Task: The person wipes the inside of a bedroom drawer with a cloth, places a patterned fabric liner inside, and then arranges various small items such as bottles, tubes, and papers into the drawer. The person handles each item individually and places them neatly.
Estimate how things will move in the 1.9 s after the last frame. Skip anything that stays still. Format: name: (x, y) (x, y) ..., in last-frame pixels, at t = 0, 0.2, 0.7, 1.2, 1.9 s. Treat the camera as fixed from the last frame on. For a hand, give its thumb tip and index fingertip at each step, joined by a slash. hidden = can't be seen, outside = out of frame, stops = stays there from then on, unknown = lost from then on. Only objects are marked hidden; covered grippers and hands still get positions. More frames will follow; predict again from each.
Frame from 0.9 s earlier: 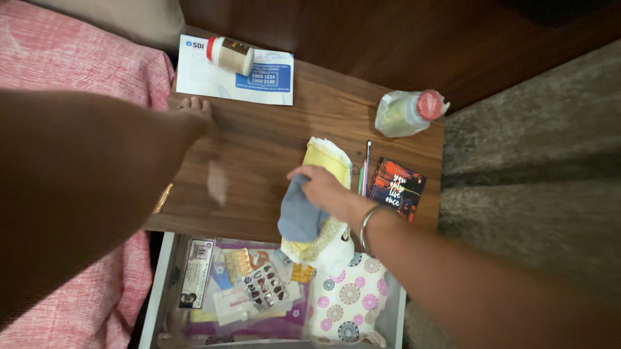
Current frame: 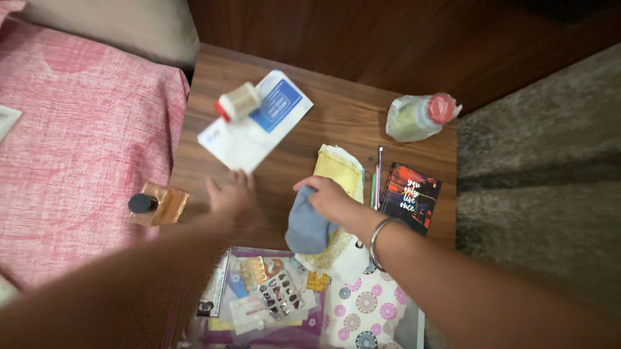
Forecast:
white and blue SBI envelope: (255, 121) (258, 162) (265, 195) stops
small toothpick jar with red lid: (239, 102) (235, 148) (261, 192) (262, 190) (245, 192)
blue cloth: (308, 223) (309, 229) (382, 174) (426, 144) (317, 201)
red-capped bottle in plastic wrap: (420, 115) (420, 115) (420, 115) (411, 120) (291, 191)
left hand: (259, 214)/(246, 172) (277, 265)/(265, 215) (279, 273)/(269, 236) (283, 213)/(260, 184) (248, 206)/(224, 193)
right hand: (312, 201)/(294, 192) (313, 204)/(295, 196) (391, 130)/(412, 112) (410, 111)/(425, 105) (285, 167)/(312, 124)

